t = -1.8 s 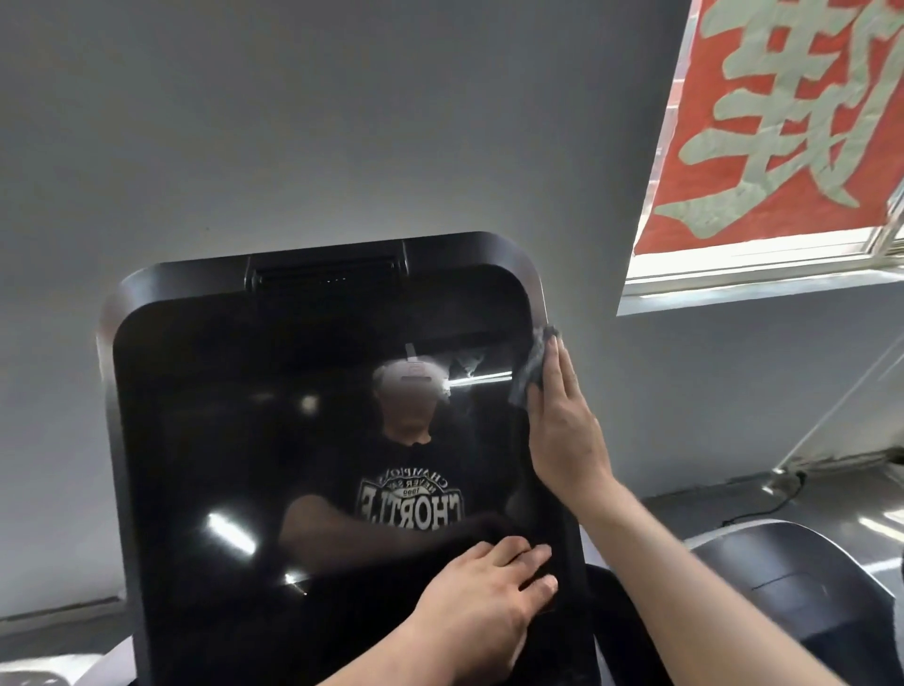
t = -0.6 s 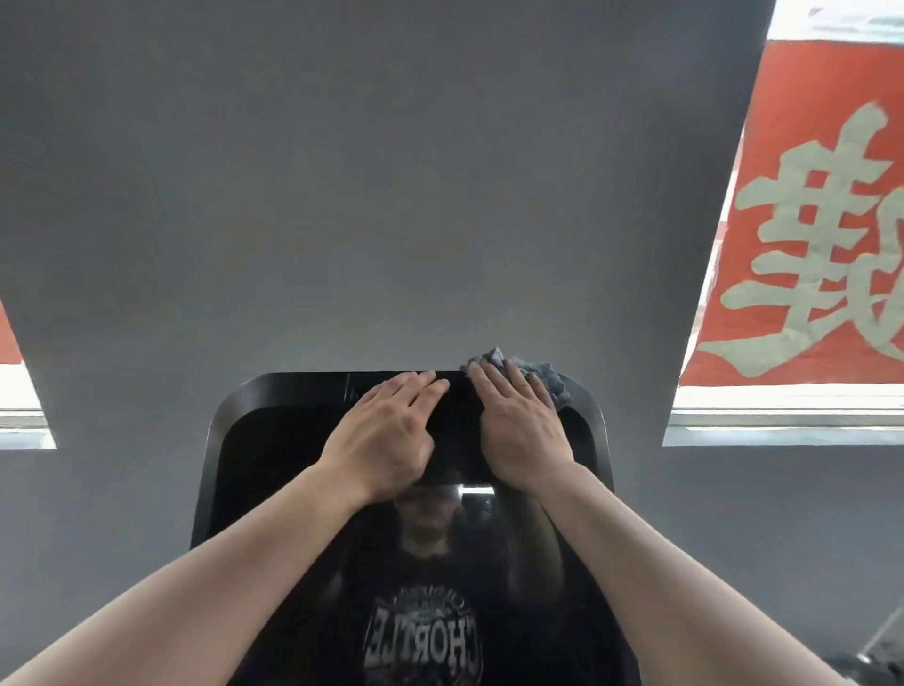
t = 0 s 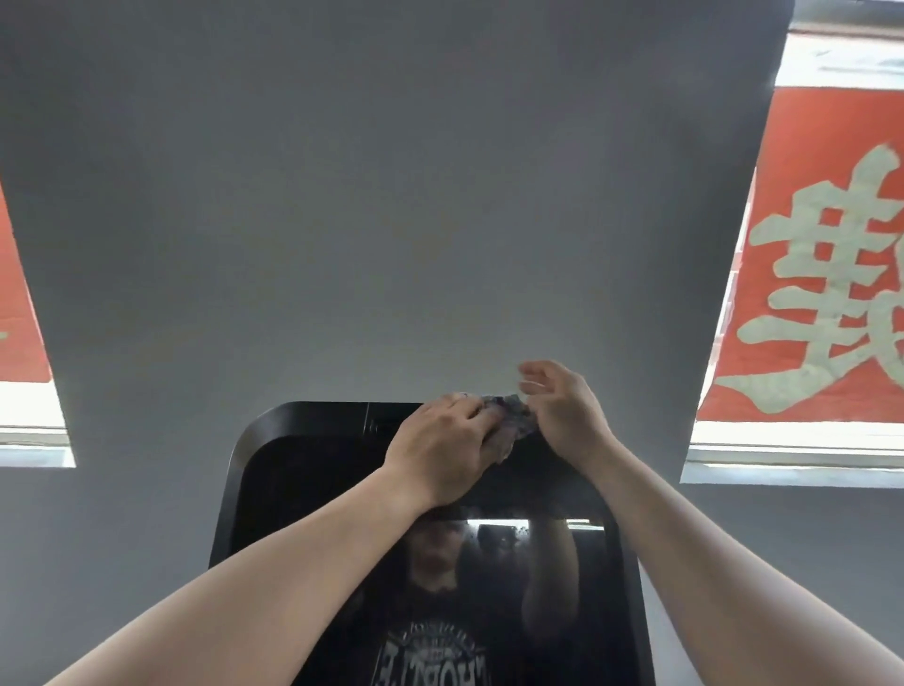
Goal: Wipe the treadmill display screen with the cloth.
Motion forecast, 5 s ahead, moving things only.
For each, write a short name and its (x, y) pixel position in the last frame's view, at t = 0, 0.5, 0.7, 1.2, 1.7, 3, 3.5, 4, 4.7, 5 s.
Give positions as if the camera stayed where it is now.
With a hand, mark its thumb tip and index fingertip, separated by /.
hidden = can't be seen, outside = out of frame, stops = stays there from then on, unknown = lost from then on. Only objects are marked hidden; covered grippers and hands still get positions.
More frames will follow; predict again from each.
blue-grey cleaning cloth: (508, 416) (434, 416) (395, 416) (417, 413) (321, 422) (241, 470) outside outside outside outside
left hand: (508, 429)/(494, 419) (420, 430)/(423, 396) (383, 434)/(382, 400) (411, 429)/(409, 396) (316, 446)/(314, 403) (243, 512)/(220, 461) outside/(181, 685) outside outside outside
right hand: (531, 408)/(517, 374) (518, 431)/(514, 392) (517, 432)/(508, 394) (509, 432)/(501, 394) (404, 440)/(396, 406) (326, 464)/(322, 413) (312, 475)/(313, 422) outside outside outside

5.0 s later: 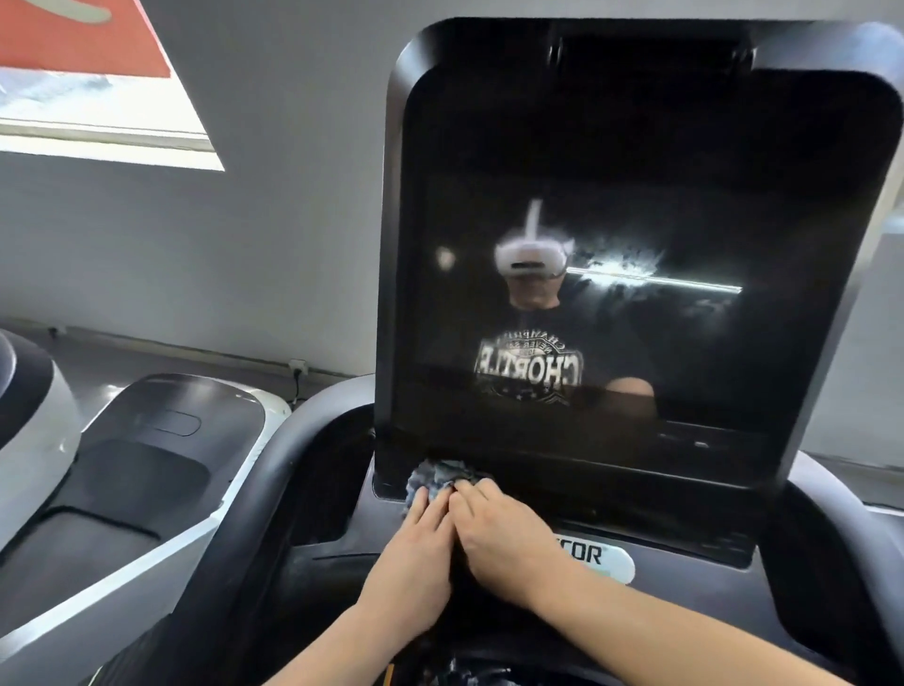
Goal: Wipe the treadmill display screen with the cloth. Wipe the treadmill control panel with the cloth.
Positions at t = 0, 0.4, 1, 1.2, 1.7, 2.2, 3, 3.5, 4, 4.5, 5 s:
blue-grey cleaning cloth: (438, 481) (533, 511) (603, 551) (641, 585) (718, 681) outside outside outside outside outside outside
left hand: (428, 590)/(453, 532) (505, 530)/(555, 505) (586, 511)/(589, 522) (620, 561)/(628, 537) outside/(725, 642) outside outside outside outside/(619, 681) outside/(617, 683) outside/(617, 682)
right hand: (465, 535)/(455, 504) (551, 521)/(552, 510) (632, 550)/(629, 540) (676, 578)/(660, 566) (761, 650)/(735, 624) outside outside outside outside outside outside

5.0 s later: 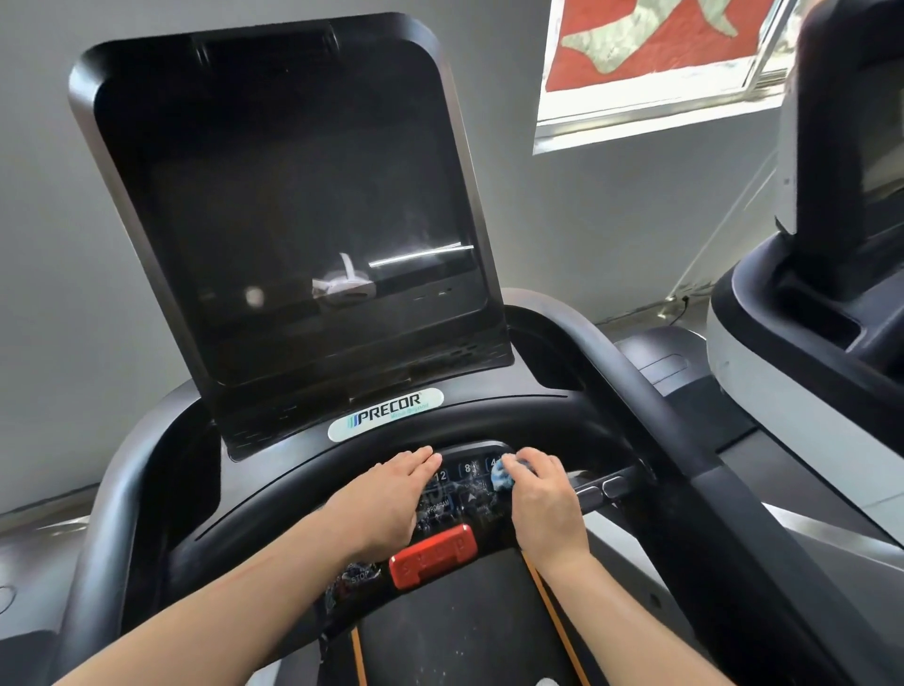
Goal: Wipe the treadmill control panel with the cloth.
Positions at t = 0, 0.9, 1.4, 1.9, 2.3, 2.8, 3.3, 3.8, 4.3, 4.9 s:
blue-grey cleaning cloth: (503, 474) (514, 496) (508, 522) (514, 510) (520, 508) (481, 551) (512, 514) (539, 498) (506, 496) (498, 468)
right hand: (528, 509)/(512, 471) (533, 510)/(521, 493) (525, 540)/(515, 522) (527, 520)/(529, 512) (535, 512)/(537, 509) (496, 555)/(493, 551) (529, 523)/(529, 519) (540, 479)/(539, 478) (509, 513)/(510, 492) (518, 485)/(504, 464)

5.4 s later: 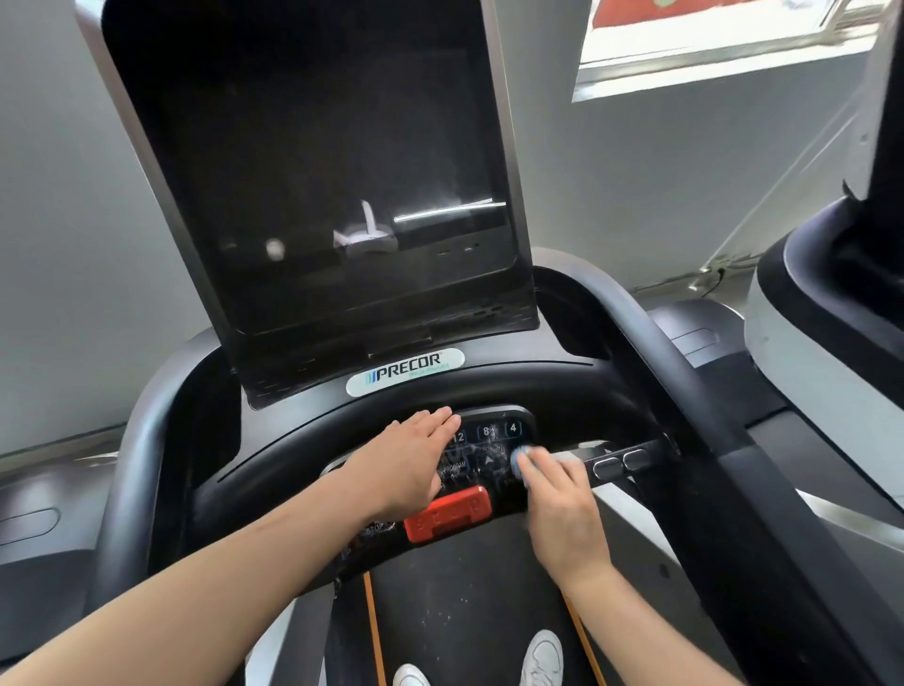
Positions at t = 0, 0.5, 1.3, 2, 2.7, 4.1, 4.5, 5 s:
blue-grey cleaning cloth: (520, 463) (519, 470) (513, 456) (509, 473) (500, 436) (499, 404) (479, 433) (492, 442)
left hand: (431, 467)/(457, 409) (433, 467)/(457, 408) (433, 467)/(457, 409) (434, 468)/(456, 409) (432, 468)/(456, 410) (427, 464)/(449, 411) (406, 474)/(430, 418) (405, 475)/(431, 417)
right hand: (541, 491)/(524, 459) (541, 489)/(519, 468) (527, 477)/(509, 461) (523, 487)/(504, 471) (514, 453)/(498, 427) (513, 401)/(492, 395) (498, 442)/(473, 420) (510, 455)/(488, 438)

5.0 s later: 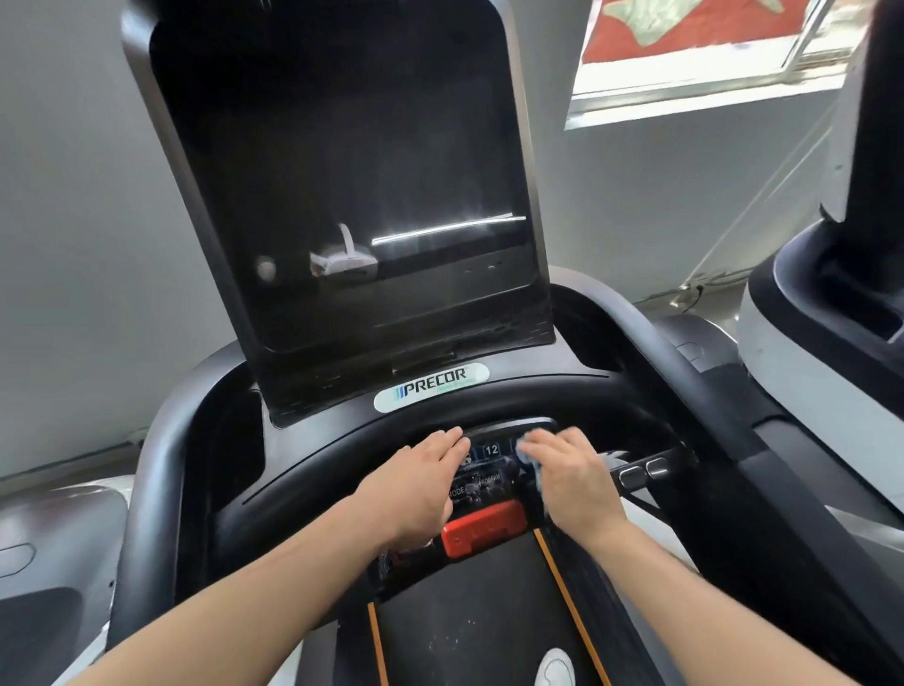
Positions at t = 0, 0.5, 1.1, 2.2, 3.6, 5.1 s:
blue-grey cleaning cloth: (527, 454) (520, 439) (539, 512) (514, 458) (519, 453) (494, 453)
left hand: (446, 489)/(468, 430) (448, 488)/(468, 431) (446, 488)/(465, 432) (448, 487)/(466, 430) (421, 480)/(432, 424) (386, 494)/(410, 437)
right hand: (545, 467)/(523, 450) (530, 442)/(517, 421) (553, 549)/(533, 510) (528, 458)/(509, 444) (533, 446)/(519, 427) (504, 436)/(489, 426)

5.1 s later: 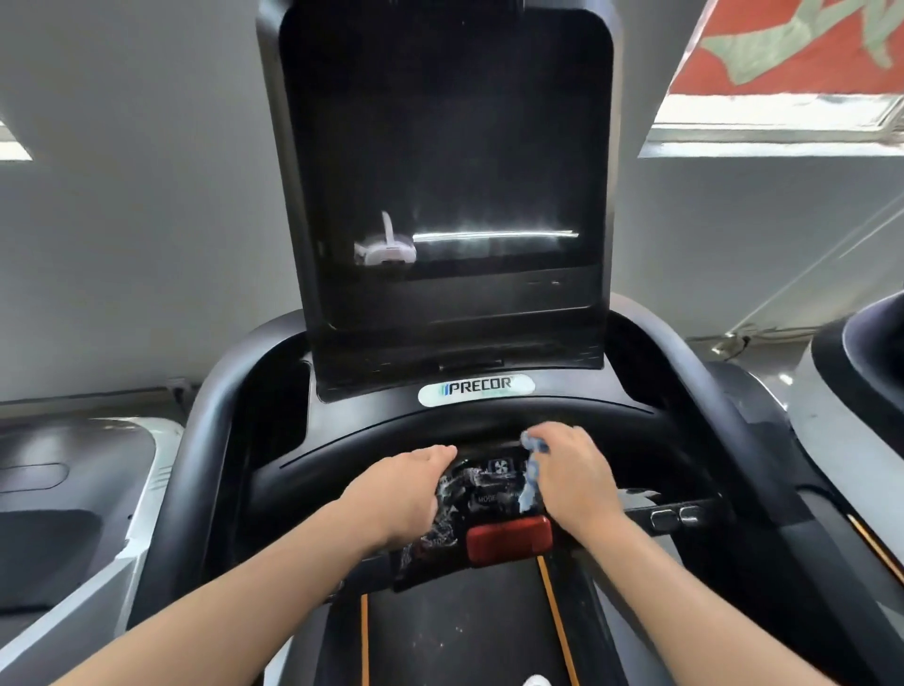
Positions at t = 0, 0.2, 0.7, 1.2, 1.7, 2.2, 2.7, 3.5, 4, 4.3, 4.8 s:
blue-grey cleaning cloth: (533, 467) (503, 482) (523, 498) (478, 516) (519, 514) (533, 482) (499, 462) (516, 473) (494, 468) (515, 455) (450, 449)
left hand: (424, 485)/(453, 435) (427, 485)/(454, 433) (427, 487)/(456, 435) (427, 492)/(456, 437) (428, 491)/(456, 436) (434, 486)/(456, 439) (478, 453)/(478, 438) (516, 476)/(514, 469) (475, 468)/(477, 466) (503, 463)/(502, 461) (441, 443)/(444, 439)
right hand: (545, 452)/(532, 439) (518, 495)/(505, 467) (540, 511)/(530, 485) (495, 536)/(480, 514) (530, 531)/(518, 514) (552, 478)/(552, 460) (518, 450)/(518, 442) (527, 446)/(512, 431) (528, 447)/(512, 431) (530, 449)/(516, 446) (527, 445)/(511, 430)

